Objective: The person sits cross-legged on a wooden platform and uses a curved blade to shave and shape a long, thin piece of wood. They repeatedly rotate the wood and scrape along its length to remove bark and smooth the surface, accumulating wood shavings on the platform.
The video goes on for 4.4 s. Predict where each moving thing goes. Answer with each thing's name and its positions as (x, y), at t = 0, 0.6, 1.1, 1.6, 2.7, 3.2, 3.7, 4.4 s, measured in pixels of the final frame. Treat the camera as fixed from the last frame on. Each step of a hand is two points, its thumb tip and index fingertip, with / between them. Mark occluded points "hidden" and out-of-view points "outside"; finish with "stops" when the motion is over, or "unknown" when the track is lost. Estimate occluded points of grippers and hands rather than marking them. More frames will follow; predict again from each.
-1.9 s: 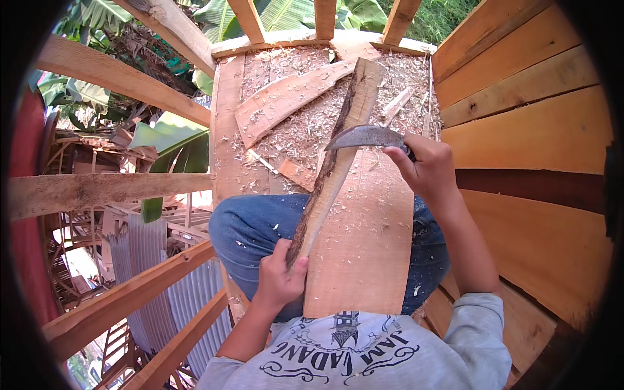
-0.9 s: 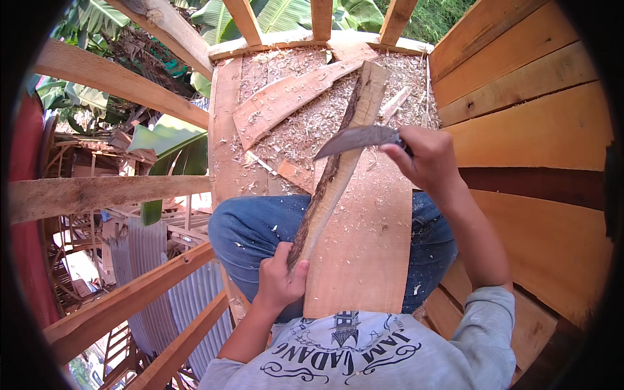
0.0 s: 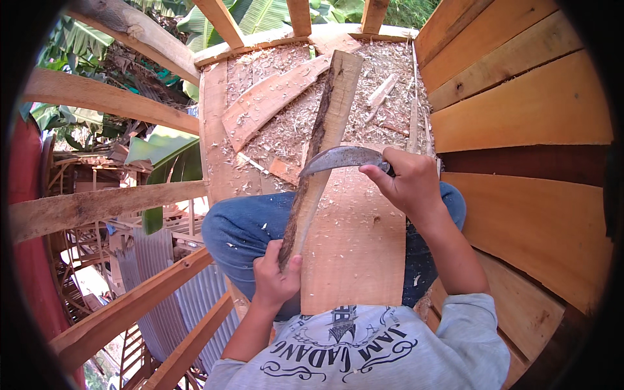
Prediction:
long thin piece of wood: (321, 161) (325, 160) (320, 160) (315, 159) (344, 155) (365, 158) (377, 186) (365, 176)
curved-blade knife: (351, 157) (430, 74) (356, 120) (430, 121) (382, 162) (381, 162) (438, 113) (388, 162)
left hand: (298, 253)/(288, 248) (302, 254)/(290, 246) (302, 254)/(291, 244) (298, 254)/(288, 251) (333, 229)/(322, 233) (358, 239)/(342, 241) (355, 267)/(348, 271) (358, 259)/(346, 259)
right hand: (359, 170)/(395, 175) (422, 90)/(433, 116) (362, 131)/(399, 139) (433, 129)/(442, 150) (386, 172)/(405, 170) (384, 172)/(409, 171) (439, 126)/(433, 145) (391, 169)/(413, 170)

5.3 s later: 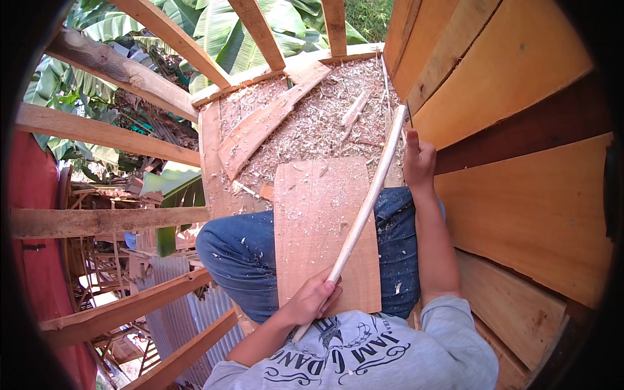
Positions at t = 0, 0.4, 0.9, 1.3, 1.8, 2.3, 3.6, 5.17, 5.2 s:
long thin piece of wood: (367, 209) (351, 199) (363, 218) (282, 195) (284, 185) (282, 205) (325, 225) (348, 216) (348, 216)
curved-blade knife: (410, 122) (394, 124) (381, 127) (373, 129) (368, 142) (384, 134) (383, 158) (402, 163) (412, 162)
left hand: (332, 280)/(336, 289) (321, 276)/(322, 283) (317, 289)/(326, 284) (283, 264)/(283, 257) (282, 262)/(271, 254) (296, 281)/(293, 270) (334, 309)/(324, 294) (337, 316)/(326, 313) (337, 319)/(326, 316)
right hand: (397, 134)/(400, 156) (386, 146)/(392, 162) (404, 139)/(399, 156) (373, 146)/(377, 154) (368, 159)/(370, 161) (379, 146)/(377, 150) (381, 178)/(400, 199) (388, 195)/(412, 205) (401, 185)/(420, 199)

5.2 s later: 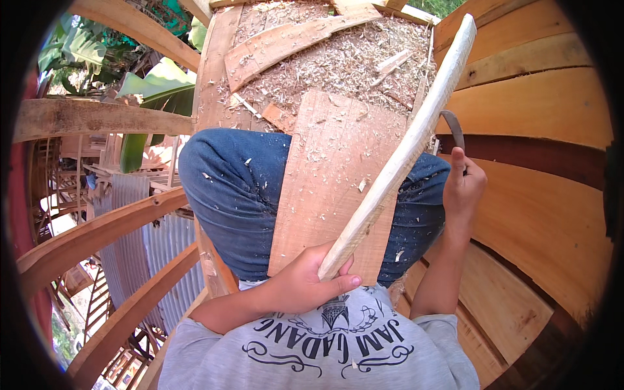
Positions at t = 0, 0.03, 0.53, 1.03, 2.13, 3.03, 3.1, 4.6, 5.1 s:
long thin piece of wood: (400, 163) (398, 163) (380, 148) (371, 146) (358, 130) (370, 138) (369, 138) (386, 146) (383, 144)
curved-blade knife: (455, 131) (464, 135) (391, 165) (423, 164) (368, 210) (350, 204) (350, 202) (387, 164) (349, 223)
left hand: (362, 278)/(345, 272) (361, 281)/(343, 275) (361, 276)/(341, 267) (359, 278)/(330, 272) (352, 256)/(332, 253) (352, 252)/(341, 244) (351, 253)/(341, 246) (359, 267)/(344, 260) (354, 251)/(345, 243)
right hand: (440, 156)/(445, 175) (453, 151)/(452, 172) (388, 177)/(416, 190) (423, 176)/(428, 203) (368, 221)/(404, 223) (347, 217)/(392, 208) (349, 212)/(394, 202) (385, 170)/(408, 178) (357, 221)/(396, 217)

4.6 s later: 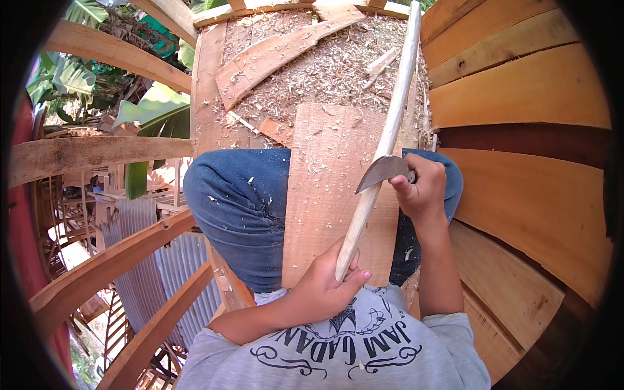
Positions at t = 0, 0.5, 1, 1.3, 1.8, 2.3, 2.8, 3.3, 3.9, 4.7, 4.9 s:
long thin piece of wood: (384, 151) (380, 150) (379, 139) (394, 154) (391, 151) (375, 155) (388, 167) (388, 171) (378, 169) (395, 162) (395, 176)
curved-blade knife: (387, 169) (355, 230) (455, 135) (390, 183) (374, 215) (397, 138) (398, 153) (415, 133) (398, 151) (384, 213) (367, 208)
left hand: (368, 272)/(353, 267) (362, 258)/(353, 251) (352, 261)/(343, 258) (361, 275)/(354, 271) (355, 263)/(345, 272) (356, 274)/(352, 277) (354, 273)/(349, 279) (352, 273)/(343, 277) (327, 266)/(320, 274) (339, 243)/(358, 238) (356, 234)/(351, 243)
right hand: (385, 175)/(410, 179) (362, 229)/(400, 219) (448, 148)/(455, 173) (393, 181)/(425, 181) (376, 220)/(420, 211) (403, 143)/(433, 154) (401, 161)/(429, 169) (411, 153)/(423, 168) (405, 169)/(417, 180) (353, 217)/(352, 210) (362, 221)/(370, 214)

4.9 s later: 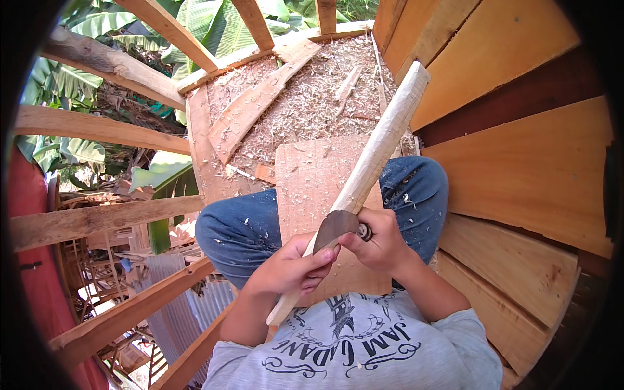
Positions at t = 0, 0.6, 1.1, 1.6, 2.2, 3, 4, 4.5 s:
long thin piece of wood: (357, 191) (342, 187) (357, 188) (350, 183) (362, 185) (354, 179) (346, 176) (346, 179)
curved-blade knife: (339, 225) (345, 198) (371, 184) (357, 180) (343, 239) (362, 173) (369, 144) (369, 145)
left hand: (330, 249)/(333, 258) (340, 257)/(338, 256) (344, 268)/(346, 263) (343, 257)/(345, 248) (343, 261)/(344, 249) (339, 255)/(340, 245) (340, 257)/(341, 248) (342, 257)/(344, 250)
right hand: (333, 238)/(347, 229) (352, 216)/(386, 212) (361, 211)/(383, 204) (357, 211)/(385, 209) (353, 224)/(388, 212) (376, 170)/(394, 182) (370, 178)/(390, 184) (360, 197)/(386, 193)

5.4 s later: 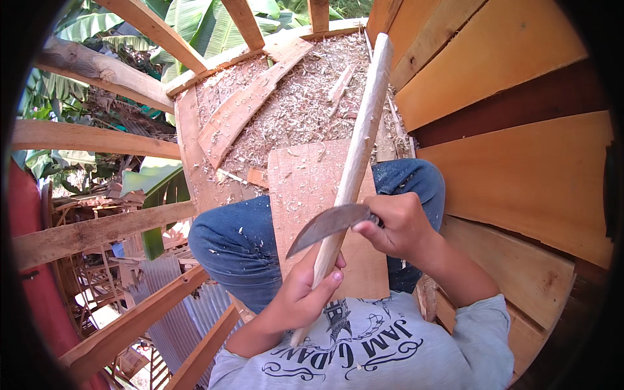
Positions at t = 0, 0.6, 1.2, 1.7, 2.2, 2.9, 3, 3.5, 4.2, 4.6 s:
long thin piece of wood: (349, 189) (344, 191) (347, 190) (352, 190) (360, 200) (356, 195) (353, 198) stops
curved-blade knife: (336, 219) (374, 123) (390, 121) (349, 202) (351, 229) (363, 190) (377, 158) (382, 129) (377, 143) (355, 189)
left hand: (341, 271)/(342, 261) (340, 263)/(340, 254) (332, 266)/(332, 258) (329, 278)/(332, 265) (334, 281)/(336, 271) (331, 279)/(335, 268) (330, 277)/(333, 267) (331, 280)/(333, 272) (326, 275)/(328, 265) (327, 279)/(328, 270)
right hand: (354, 214)/(379, 209) (375, 156)/(388, 166) (389, 149)/(402, 168) (355, 222)/(390, 212) (359, 225)/(388, 209) (366, 202)/(392, 195) (375, 178)/(399, 176) (385, 158)/(401, 165) (369, 168)/(392, 170) (371, 175)/(388, 173)

